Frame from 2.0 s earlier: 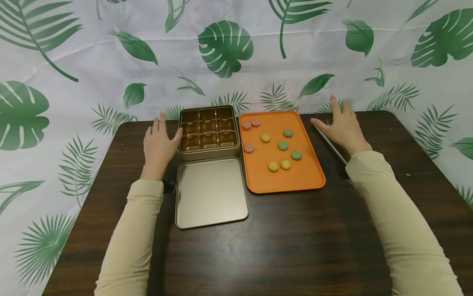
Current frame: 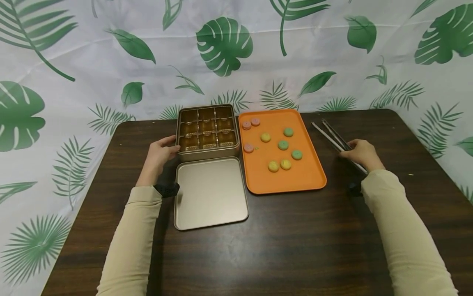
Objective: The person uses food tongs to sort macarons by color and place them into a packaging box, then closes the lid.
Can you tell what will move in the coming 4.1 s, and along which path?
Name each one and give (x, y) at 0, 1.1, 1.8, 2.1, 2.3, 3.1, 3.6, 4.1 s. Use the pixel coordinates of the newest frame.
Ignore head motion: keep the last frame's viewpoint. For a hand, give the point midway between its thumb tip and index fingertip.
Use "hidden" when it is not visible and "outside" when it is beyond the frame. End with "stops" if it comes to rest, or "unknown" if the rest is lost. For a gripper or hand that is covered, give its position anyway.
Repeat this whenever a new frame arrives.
metal food tongs: (341, 146) (318, 134) (301, 142) (300, 142) (300, 143) (292, 132) (277, 118) (261, 119)
yellow macaron: (265, 137) (265, 137) (265, 137) (265, 137) (265, 137) (260, 123) (246, 109) (232, 110)
right hand: (347, 149) (327, 138) (311, 145) (310, 145) (309, 146) (304, 135) (288, 123) (271, 123)

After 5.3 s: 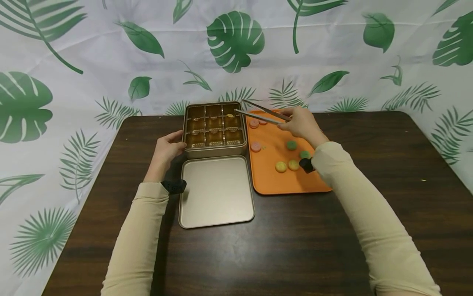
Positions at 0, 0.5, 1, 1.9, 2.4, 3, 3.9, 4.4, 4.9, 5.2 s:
metal food tongs: (272, 117) (294, 114) (305, 130) (321, 163) (321, 164) (320, 150) (276, 125) (268, 127) (271, 125) (285, 129)
yellow macaron: (281, 166) (281, 166) (281, 166) (281, 166) (281, 167) (277, 148) (240, 118) (235, 122) (233, 128) (233, 128)
right hand: (280, 120) (303, 120) (315, 134) (328, 164) (329, 165) (328, 153) (282, 127) (274, 130) (278, 129) (291, 132)

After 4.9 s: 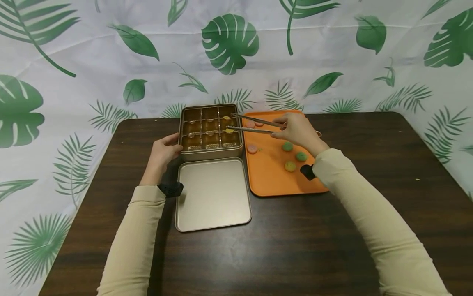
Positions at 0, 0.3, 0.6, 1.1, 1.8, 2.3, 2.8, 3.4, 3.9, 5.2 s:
metal food tongs: (267, 127) (280, 130) (297, 138) (319, 157) (332, 168) (333, 168) (313, 148) (276, 141) (271, 143) (323, 143)
yellow macaron: (290, 166) (290, 166) (290, 166) (290, 166) (290, 166) (290, 166) (271, 142) (235, 136) (230, 141) hidden
right hand: (274, 130) (287, 133) (304, 141) (328, 158) (338, 170) (339, 170) (321, 150) (282, 142) (278, 144) (333, 146)

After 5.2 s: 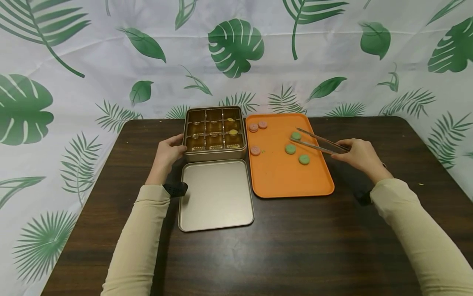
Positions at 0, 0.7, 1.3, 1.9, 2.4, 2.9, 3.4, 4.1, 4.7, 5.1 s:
metal food tongs: (326, 146) (329, 148) (326, 136) (278, 109) (245, 121) (245, 120) (273, 114) (306, 141) (321, 155) (323, 155)
green macaron: (296, 136) (296, 136) (294, 124) (245, 97) (219, 113) (215, 120) stops
right hand: (336, 150) (336, 152) (333, 140) (286, 112) (254, 126) (255, 125) (281, 118) (315, 143) (328, 158) (331, 159)

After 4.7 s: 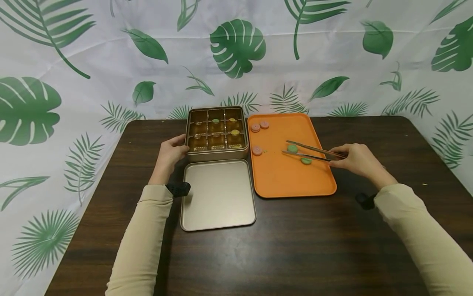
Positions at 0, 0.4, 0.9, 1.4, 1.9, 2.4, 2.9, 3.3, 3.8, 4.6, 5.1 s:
metal food tongs: (323, 155) (325, 155) (324, 155) (321, 142) (297, 133) (263, 133) (252, 134) (249, 135) (253, 132) (292, 139) (317, 155)
green macaron: (293, 149) (293, 149) (292, 148) (287, 130) (264, 122) (232, 125) (222, 126) (219, 128) (216, 134) stops
right hand: (330, 158) (333, 159) (332, 159) (329, 145) (305, 136) (270, 135) (258, 136) (255, 136) (260, 134) (301, 141) (326, 157)

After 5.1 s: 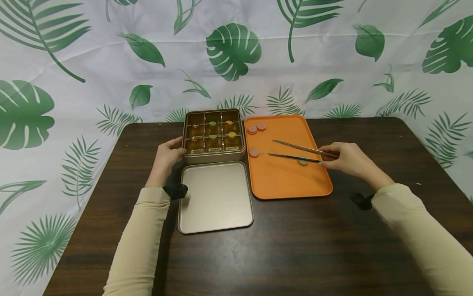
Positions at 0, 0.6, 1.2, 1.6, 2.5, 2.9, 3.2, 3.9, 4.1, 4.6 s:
metal food tongs: (313, 155) (331, 163) (343, 167) (343, 167) (335, 152) (317, 138) (299, 134) (263, 141) (258, 144) (253, 148)
green macaron: (303, 161) (303, 161) (303, 160) (303, 160) (296, 140) (281, 125) (264, 122) (227, 133) (223, 138) (216, 143)
right hand: (322, 157) (338, 165) (350, 168) (349, 169) (341, 154) (326, 142) (309, 138) (272, 142) (267, 146) (259, 151)

